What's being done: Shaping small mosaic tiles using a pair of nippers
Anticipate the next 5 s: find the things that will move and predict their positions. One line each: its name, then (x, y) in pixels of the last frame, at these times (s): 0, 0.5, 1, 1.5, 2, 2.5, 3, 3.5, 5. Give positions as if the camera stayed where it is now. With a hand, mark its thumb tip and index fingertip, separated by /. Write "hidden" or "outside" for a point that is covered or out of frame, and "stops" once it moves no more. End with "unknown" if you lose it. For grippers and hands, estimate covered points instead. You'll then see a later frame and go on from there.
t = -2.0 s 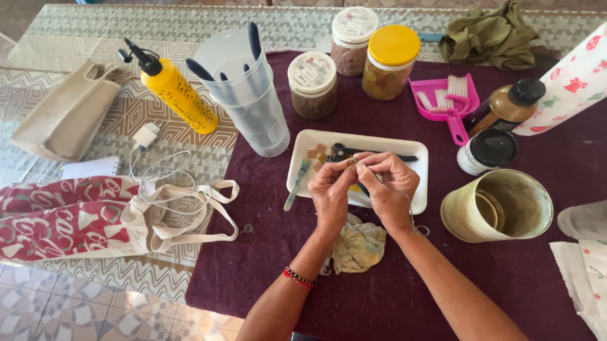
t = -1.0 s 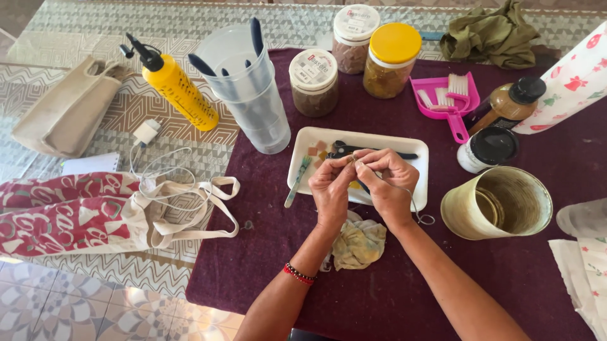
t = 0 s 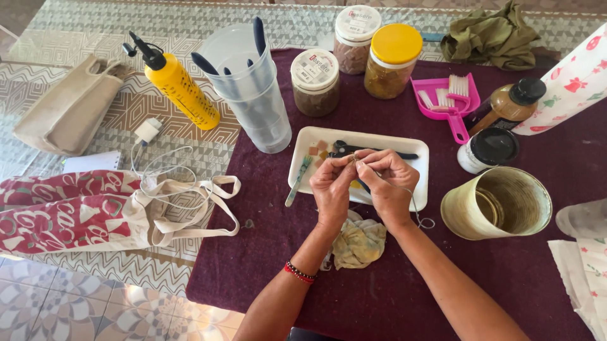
thin metal wire with looped end: (408, 189) (407, 190) (407, 191) (406, 189) (407, 188) (413, 185) (396, 187) stops
left hand: (355, 163)/(351, 159) (357, 164)/(353, 160) (356, 163)/(353, 160) (355, 160)/(351, 157) (357, 162)/(352, 157) (358, 161)/(355, 156) (346, 155)/(349, 146) (349, 157)/(355, 147) (354, 156)/(356, 150)
right hand: (356, 162)/(364, 171) (359, 162)/(367, 170) (359, 160)/(367, 171) (356, 161)/(365, 171) (356, 162)/(365, 171) (366, 155)/(372, 160) (356, 157)/(357, 150) (359, 154)/(361, 151) (367, 149)/(366, 160)

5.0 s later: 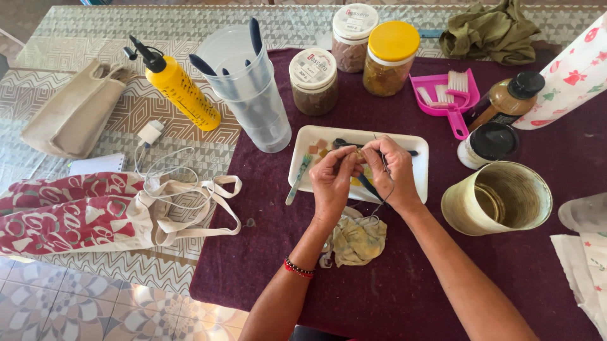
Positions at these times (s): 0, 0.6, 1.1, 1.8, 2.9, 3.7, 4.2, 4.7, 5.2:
thin metal wire with looped end: (392, 183) (391, 183) (408, 177) (403, 183) (422, 180) (414, 167) (408, 169) (409, 169) (409, 176)
left hand: (353, 153)/(355, 147) (355, 155)/(354, 148) (347, 152)/(348, 146) (353, 154)/(355, 148) (352, 154)/(348, 137) (355, 153)/(351, 154) (356, 154)/(354, 152) stops
right hand: (365, 146)/(365, 156) (366, 146)/(366, 154) (382, 136)/(375, 153) (358, 148)/(360, 152) (408, 136)/(381, 117) (369, 142)/(364, 130) (359, 150)/(372, 153) (357, 152)/(370, 156) (354, 155)/(367, 159)

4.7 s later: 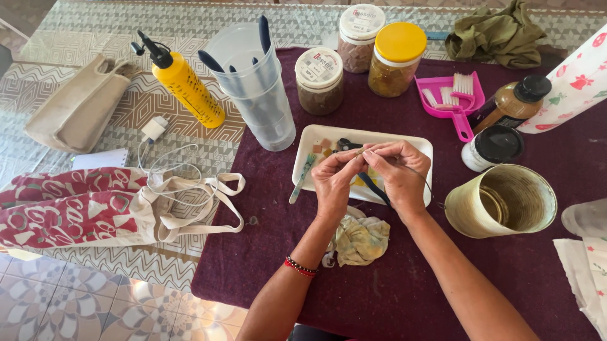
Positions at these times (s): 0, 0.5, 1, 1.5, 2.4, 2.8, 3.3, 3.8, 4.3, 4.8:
thin metal wire with looped end: (414, 170) (414, 177) (412, 182) stops

